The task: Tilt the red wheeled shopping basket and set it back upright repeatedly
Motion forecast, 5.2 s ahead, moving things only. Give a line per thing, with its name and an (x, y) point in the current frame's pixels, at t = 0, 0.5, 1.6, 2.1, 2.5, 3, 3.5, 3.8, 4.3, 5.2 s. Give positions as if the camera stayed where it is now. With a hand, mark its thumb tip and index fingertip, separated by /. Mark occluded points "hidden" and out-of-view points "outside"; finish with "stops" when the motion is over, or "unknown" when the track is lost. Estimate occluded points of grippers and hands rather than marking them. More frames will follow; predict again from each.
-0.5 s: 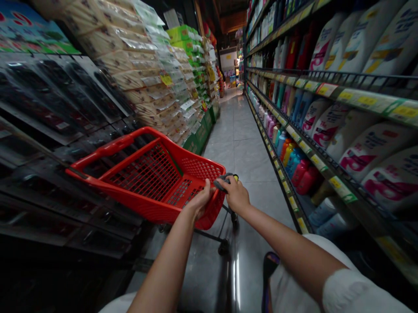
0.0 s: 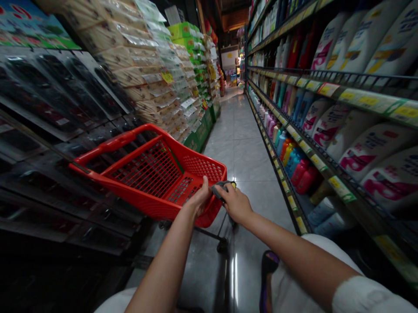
red wheeled shopping basket: (160, 178) (161, 179) (161, 177) (160, 178) (158, 180) (155, 182) (152, 183) stops
gray and yellow cleaning cloth: (222, 189) (224, 182) (227, 183) (227, 184) (224, 206) (225, 190) (228, 184) (226, 199) stops
left hand: (209, 177)/(230, 186) (206, 175)/(230, 189) (223, 194)/(224, 193) (225, 190)/(227, 188) (225, 187)/(228, 186) (225, 186)/(228, 187) (227, 183)/(228, 184) (226, 185)/(227, 185) (224, 184)/(227, 185) (215, 195)/(213, 198)
right hand: (227, 198)/(215, 185) (226, 194)/(219, 180) (228, 186)/(227, 171) (228, 184)/(226, 170) (225, 202)/(219, 187) (226, 189)/(221, 176) (228, 189)/(227, 173) (224, 193)/(220, 181) unknown

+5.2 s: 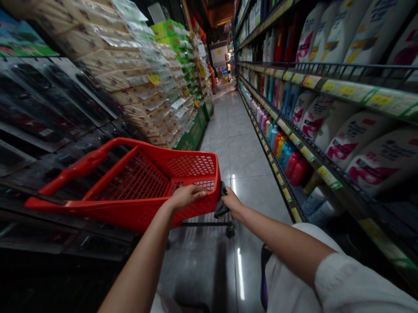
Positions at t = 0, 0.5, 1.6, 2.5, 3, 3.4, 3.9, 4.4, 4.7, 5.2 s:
red wheeled shopping basket: (142, 188) (137, 193) (130, 201) (132, 204) (131, 205) (135, 203) (139, 209) (137, 212) (135, 213) (130, 216)
gray and yellow cleaning cloth: (221, 200) (221, 195) (219, 175) (225, 185) (224, 184) (226, 192) (230, 188) (226, 179) (226, 174) (214, 182)
left hand: (207, 195)/(206, 197) (210, 187)/(210, 191) (209, 193)/(210, 194) (212, 190)/(211, 194) (212, 191)/(212, 192) (215, 180)/(214, 183) (222, 174)/(220, 180) (213, 159)/(220, 174) (207, 180)/(207, 186) (202, 182)/(203, 189)
right hand: (221, 197)/(216, 184) (221, 195)/(216, 181) (223, 176)/(211, 169) (222, 185)/(216, 178) (222, 182)/(218, 177) (224, 188)/(220, 184) (230, 184)/(225, 178) (226, 184)/(218, 172) (227, 180)/(219, 169) (217, 187)/(208, 176)

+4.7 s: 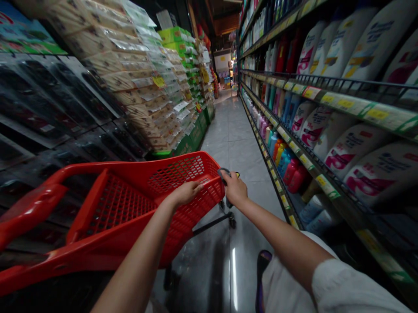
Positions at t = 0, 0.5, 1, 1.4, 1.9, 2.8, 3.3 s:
red wheeled shopping basket: (132, 214) (126, 217) (128, 216) (129, 216) (127, 217) (126, 218) (124, 221)
gray and yellow cleaning cloth: (226, 178) (214, 186) (227, 180) (227, 191) (223, 202) (220, 197) (222, 197)
right hand: (227, 185)/(219, 173) (216, 191)/(207, 180) (228, 181)/(224, 166) (226, 189)/(219, 180) (221, 198)/(219, 192) (220, 193)/(221, 183) (222, 193)/(221, 182)

